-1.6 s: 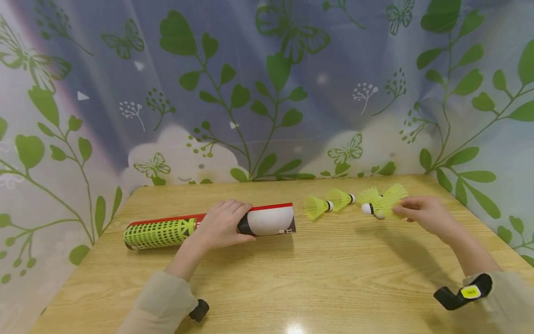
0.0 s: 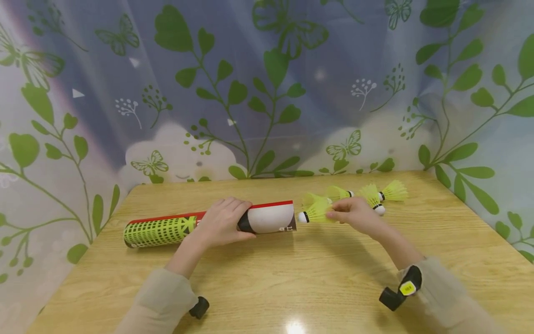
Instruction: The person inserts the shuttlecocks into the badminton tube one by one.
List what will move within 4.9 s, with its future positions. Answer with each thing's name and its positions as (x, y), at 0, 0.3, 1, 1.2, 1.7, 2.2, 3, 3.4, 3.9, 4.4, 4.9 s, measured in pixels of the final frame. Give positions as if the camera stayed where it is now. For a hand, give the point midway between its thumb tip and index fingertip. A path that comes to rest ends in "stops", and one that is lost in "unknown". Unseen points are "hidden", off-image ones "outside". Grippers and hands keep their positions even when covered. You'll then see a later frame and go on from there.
yellow shuttlecock: (316, 213) (308, 212) (300, 212) (300, 212) (298, 213) (296, 213) hidden hidden hidden hidden hidden
right hand: (323, 214) (315, 216) (305, 217) (304, 218) (302, 217) (295, 219) (291, 221) (292, 221) (296, 218) (321, 211) (336, 199)

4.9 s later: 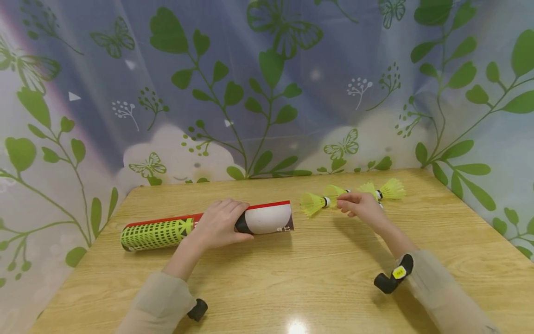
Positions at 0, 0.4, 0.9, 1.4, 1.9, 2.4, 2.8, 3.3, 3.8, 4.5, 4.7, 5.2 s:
yellow shuttlecock: (315, 204) (315, 204) (311, 204) (311, 205) (311, 205) (312, 210) (315, 214) (320, 215) (313, 216) (298, 219) stops
right hand: (334, 198) (322, 195) (310, 194) (310, 198) (318, 198) (320, 201) (323, 202) (326, 202) (318, 203) (300, 205) stops

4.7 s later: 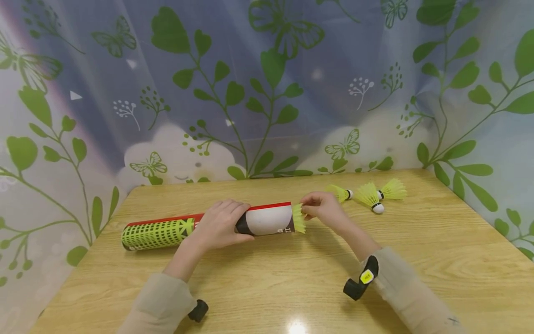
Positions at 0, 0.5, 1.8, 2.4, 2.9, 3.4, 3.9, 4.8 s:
right hand: (299, 205) (299, 206) (292, 206) (290, 207) (288, 208) (291, 208) (300, 203) (334, 186)

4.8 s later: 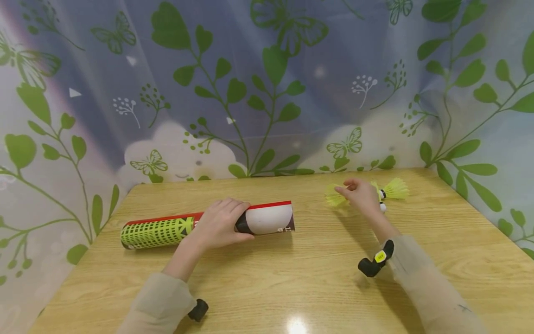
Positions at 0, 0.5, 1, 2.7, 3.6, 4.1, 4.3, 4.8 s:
yellow shuttlecock: (336, 197) (336, 196) (336, 198) (323, 213) (309, 218) (304, 220) (303, 220) (300, 219)
right hand: (336, 185) (335, 189) (343, 194) (330, 203) (313, 206) (306, 208) (303, 208) (300, 207)

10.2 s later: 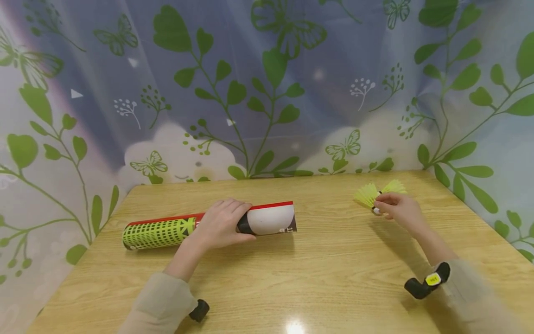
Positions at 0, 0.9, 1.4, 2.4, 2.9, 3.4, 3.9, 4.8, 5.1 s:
yellow shuttlecock: (393, 188) (393, 191) (394, 196) (383, 192) (346, 201) (321, 209) (307, 214) (300, 214) (299, 214)
right hand: (370, 199) (396, 188) (396, 193) (387, 192) (353, 201) (328, 210) (312, 219) (302, 221) (299, 221)

